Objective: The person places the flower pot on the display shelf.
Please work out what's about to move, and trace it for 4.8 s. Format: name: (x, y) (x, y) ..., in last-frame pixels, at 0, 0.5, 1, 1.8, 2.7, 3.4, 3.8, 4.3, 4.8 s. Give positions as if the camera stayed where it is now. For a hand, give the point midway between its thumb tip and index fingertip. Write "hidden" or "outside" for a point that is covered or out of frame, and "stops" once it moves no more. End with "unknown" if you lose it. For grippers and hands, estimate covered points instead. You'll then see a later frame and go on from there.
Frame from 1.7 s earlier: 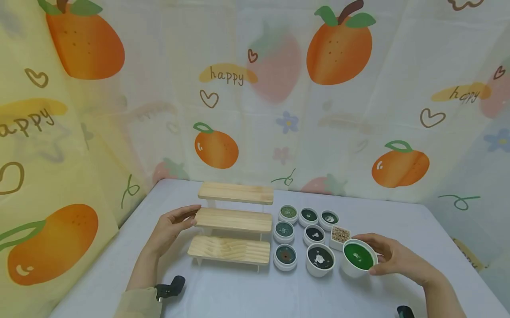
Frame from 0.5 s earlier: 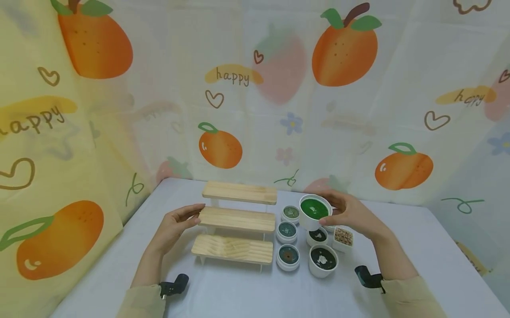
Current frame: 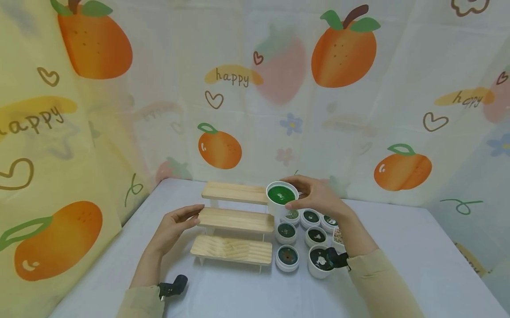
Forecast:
white pot with bright green filling: (281, 198) (249, 189) (229, 182) (220, 180) stops
right hand: (278, 194) (246, 183) (225, 179) (216, 175) (216, 173) (239, 166) (256, 171) (276, 184) (304, 197)

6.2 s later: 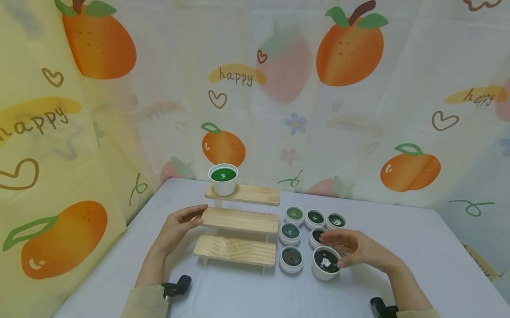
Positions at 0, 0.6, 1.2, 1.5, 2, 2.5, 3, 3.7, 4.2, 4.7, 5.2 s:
large white pot with dark, white-patched filling: (326, 262) (326, 262) (327, 263) (327, 263) (327, 262) (326, 255) (321, 242) (308, 223) (303, 211) (297, 202) (289, 197)
right hand: (325, 248) (323, 254) (324, 258) (324, 259) (322, 257) (322, 251) (317, 237) (305, 219) (298, 206) (292, 197) (284, 191)

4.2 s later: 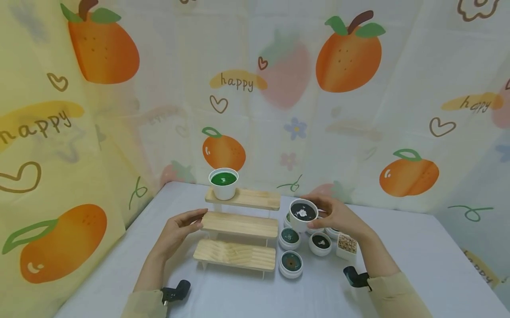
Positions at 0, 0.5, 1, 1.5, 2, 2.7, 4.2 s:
large white pot with dark, white-patched filling: (303, 215) (297, 206) (289, 200) (283, 196) (276, 190) (256, 186) (251, 187)
right hand: (298, 210) (292, 201) (284, 195) (279, 192) (272, 185) (253, 181) (250, 181)

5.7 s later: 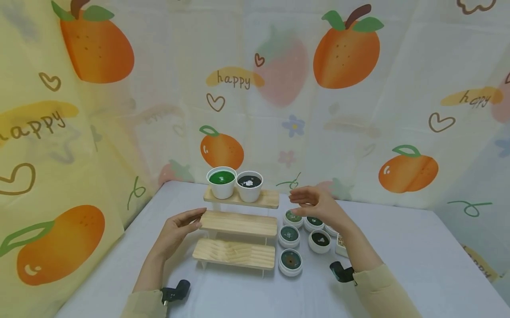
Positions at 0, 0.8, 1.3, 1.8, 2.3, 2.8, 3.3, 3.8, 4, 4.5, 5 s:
small round white pot with brown-spotted filling: (290, 262) (290, 262) (290, 262) (290, 262) (291, 263) (291, 263) (291, 261) (296, 243) (297, 231) (292, 208) (282, 195)
right hand: (286, 201) (292, 241) (288, 251) (287, 256) (286, 258) (287, 259) (286, 257) (292, 241) (294, 229) (287, 206) (278, 194)

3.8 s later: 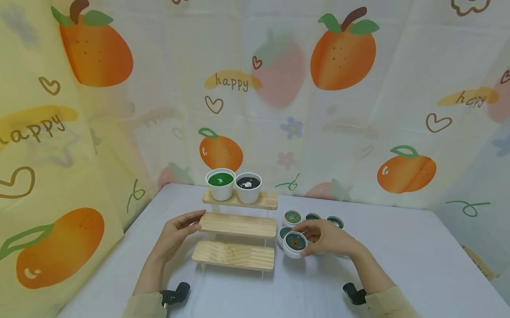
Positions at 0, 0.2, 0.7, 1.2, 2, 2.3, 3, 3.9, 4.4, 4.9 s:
small round white pot with brown-spotted filling: (295, 244) (295, 232) (291, 209) (280, 196) (274, 193) stops
right hand: (291, 242) (292, 230) (286, 207) (276, 195) (269, 190) (268, 190) (267, 190) (282, 187) (304, 200) (329, 214)

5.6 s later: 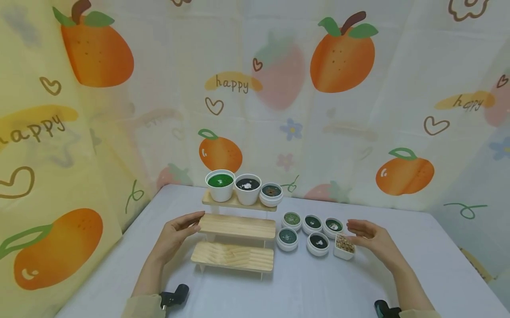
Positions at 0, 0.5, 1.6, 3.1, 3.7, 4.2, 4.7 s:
square white pot with pebbles: (344, 246) (344, 246) (345, 246) (331, 231) (302, 226) (278, 227) (252, 229)
right hand: (342, 227) (341, 236) (341, 243) (328, 227) (299, 223) (275, 223) (250, 226)

